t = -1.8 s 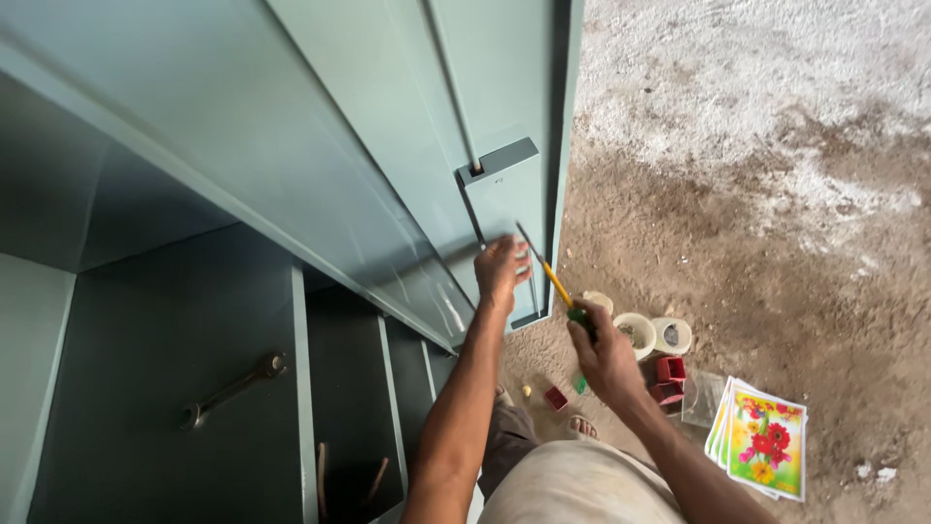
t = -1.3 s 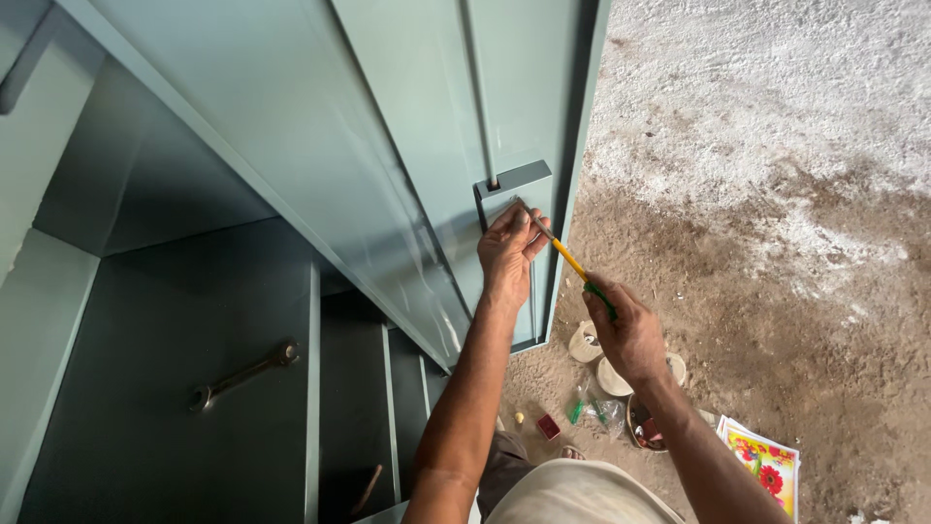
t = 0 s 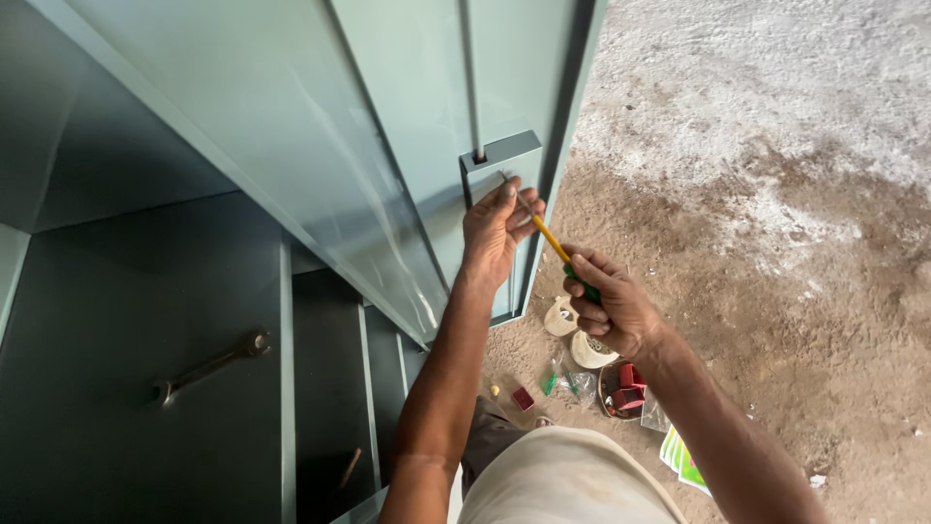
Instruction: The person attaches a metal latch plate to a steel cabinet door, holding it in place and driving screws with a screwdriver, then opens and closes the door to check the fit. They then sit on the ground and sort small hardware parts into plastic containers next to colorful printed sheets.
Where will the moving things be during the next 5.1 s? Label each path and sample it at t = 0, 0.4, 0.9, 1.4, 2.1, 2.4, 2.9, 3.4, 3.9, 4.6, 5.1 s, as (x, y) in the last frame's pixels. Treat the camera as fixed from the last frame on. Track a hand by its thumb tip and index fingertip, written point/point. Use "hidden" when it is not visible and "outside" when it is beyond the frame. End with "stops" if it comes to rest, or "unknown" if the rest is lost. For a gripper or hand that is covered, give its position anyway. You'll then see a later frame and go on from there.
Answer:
yellow and green screwdriver: (553, 242) (552, 234) (545, 243) (435, 318) (485, 378) (358, 448) outside outside outside stops
left hand: (510, 189)/(518, 183) (511, 184)/(523, 182) (511, 191)/(523, 186) (471, 312)/(463, 318) (490, 424)/(483, 432) (562, 476)/(556, 483) outside outside unknown
right hand: (580, 259)/(562, 247) (563, 281)/(569, 256) (556, 279)/(559, 258) (481, 345)/(466, 318) (530, 393)/(501, 374) (428, 450)/(400, 453) (165, 498)/(140, 499) outside outside outside outside

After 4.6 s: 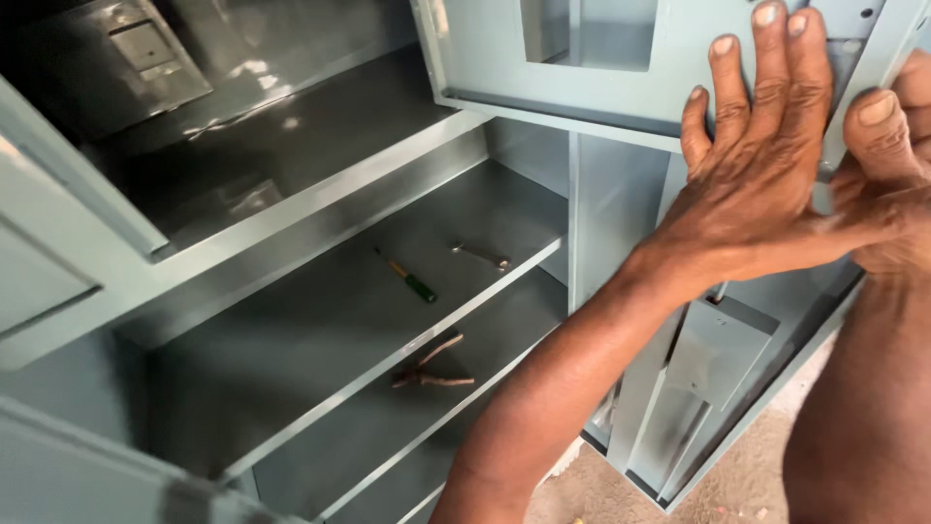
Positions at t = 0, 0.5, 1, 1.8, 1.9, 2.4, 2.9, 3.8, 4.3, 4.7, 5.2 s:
small grey locker door with window cutout: (655, 65) (670, 74) (642, 90) (652, 79) (635, 77) hidden hidden hidden hidden hidden hidden
left hand: (906, 232)/(811, 27) (608, 120)/(552, 40) (681, 165)/(632, 66) (631, 143)/(622, 65) (617, 149)/(608, 78) unknown
right hand: (854, 111)/(846, 120) (878, 133)/(832, 128) (787, 200)/(833, 151) (610, 332)/(665, 185) (665, 213)/(660, 117) outside outside outside outside outside outside

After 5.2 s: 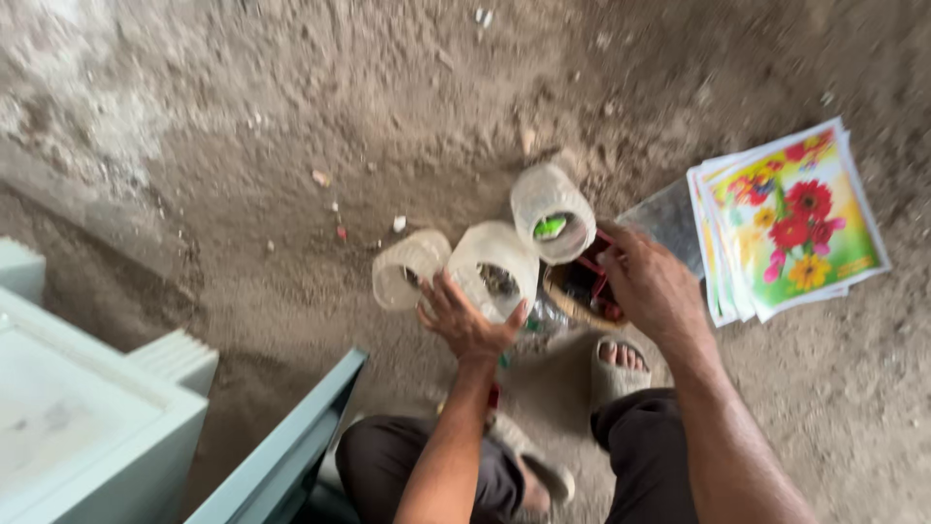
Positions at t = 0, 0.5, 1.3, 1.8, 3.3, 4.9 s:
clear glass pane: (665, 223) (665, 223) (665, 223) (665, 223) (598, 166) (486, 490)
flower print sheet: (794, 221) (794, 221) (794, 221) (794, 221) (823, 221) (767, 293)
left hand: (525, 298)/(441, 268) (536, 285)/(450, 253) (493, 285)/(462, 265) (499, 276)/(445, 263) (608, 220)/(619, 187) outside/(464, 523)
right hand: (604, 258)/(607, 224) (633, 170)/(623, 155) (652, 246)/(656, 218) (741, 243)/(803, 236) (735, 247)/(751, 214) (872, 369)/(864, 372)

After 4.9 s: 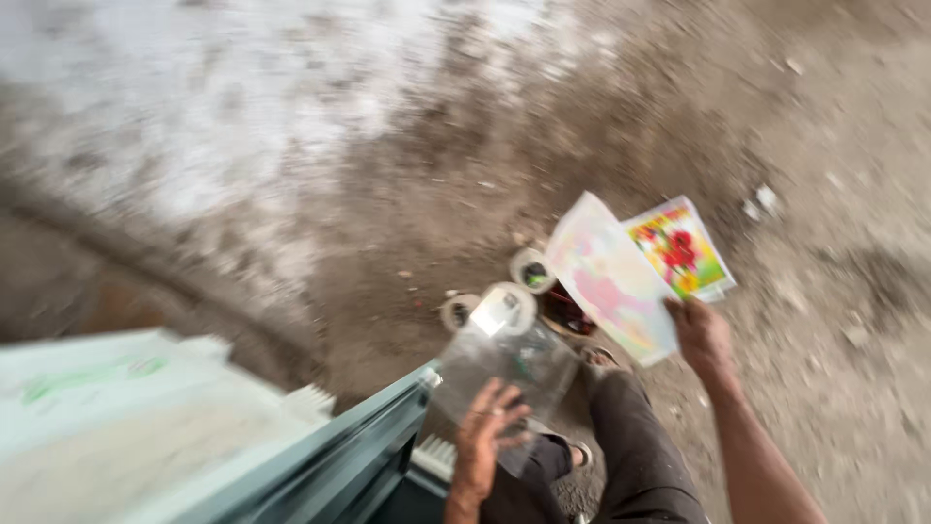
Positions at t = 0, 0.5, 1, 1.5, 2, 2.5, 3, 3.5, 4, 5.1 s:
clear glass pane: (506, 376) (397, 380) outside outside outside outside hidden hidden hidden hidden
flower print sheet: (611, 277) (533, 389) outside outside outside outside outside hidden hidden hidden
left hand: (493, 407)/(497, 381) (441, 474)/(435, 414) outside outside outside outside outside outside outside unknown

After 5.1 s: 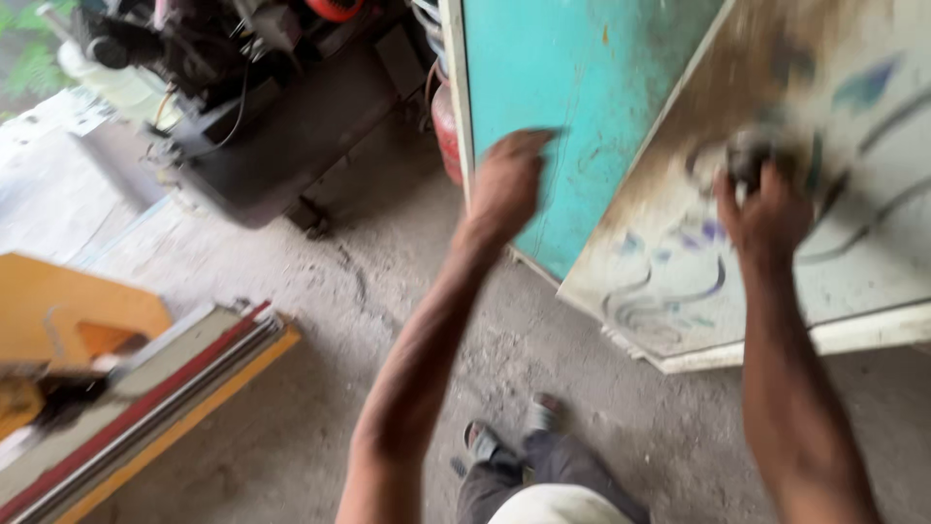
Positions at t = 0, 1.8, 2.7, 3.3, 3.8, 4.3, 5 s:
cream cabinet door with floral pattern: (778, 189) (680, 385) (680, 385) (680, 385) (680, 385) (882, 424) (930, 271)
turquoise cabinet door: (567, 102) (398, 88) hidden (363, 78) (363, 78) (363, 78) outside
red printed cardboard box lid: hidden hidden hidden (544, 318) (312, 170) outside (797, 16)
cardboard box of dark red knobs: hidden hidden hidden (544, 318) (312, 170) outside (797, 16)
left hand: (529, 171)/(545, 143) (358, 136)/(343, 121) (452, 379)/(439, 373) (503, 333)/(497, 305) (246, 141)/(282, 129) outside outside

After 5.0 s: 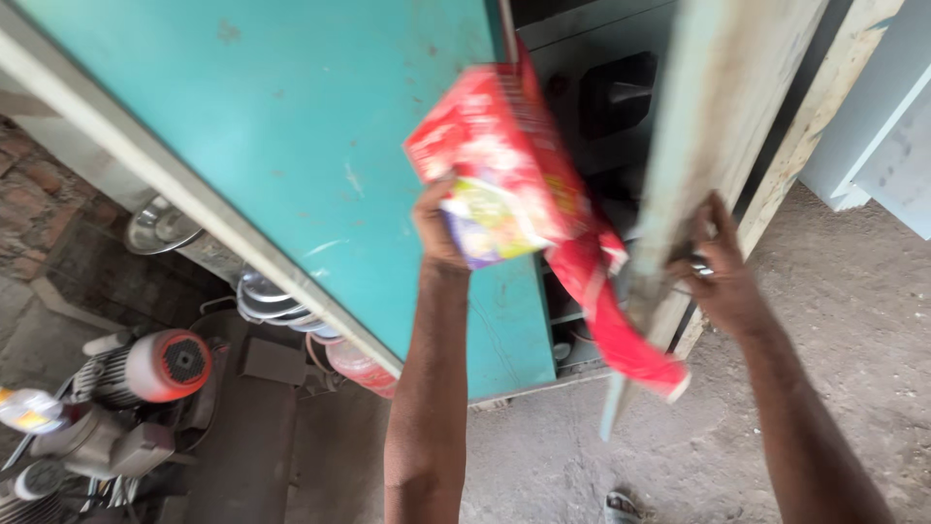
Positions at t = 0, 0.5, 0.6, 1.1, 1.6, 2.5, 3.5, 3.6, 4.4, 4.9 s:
cream cabinet door with floral pattern: (684, 189) (648, 157) (648, 162) (611, 143) (611, 143) hidden hidden hidden hidden hidden
turquoise cabinet door: (305, 160) (307, 141) (307, 141) (307, 141) hidden hidden hidden hidden hidden hidden
red printed cardboard box lid: (498, 167) (450, 250) (484, 285) (692, 382) outside outside outside outside outside outside
cardboard box of dark red knobs: (498, 167) (450, 250) (484, 285) (692, 382) outside outside outside outside outside outside
left hand: (452, 174)/(468, 157) (408, 255)/(426, 233) (445, 293)/(462, 267) (641, 346)/(681, 358) (857, 347)/outside outside outside outside outside outside
right hand: (668, 261)/(695, 199) (545, 208)/(568, 157) (550, 211)/(571, 157) (718, 417)/(740, 381) (926, 431)/outside outside outside outside outside outside

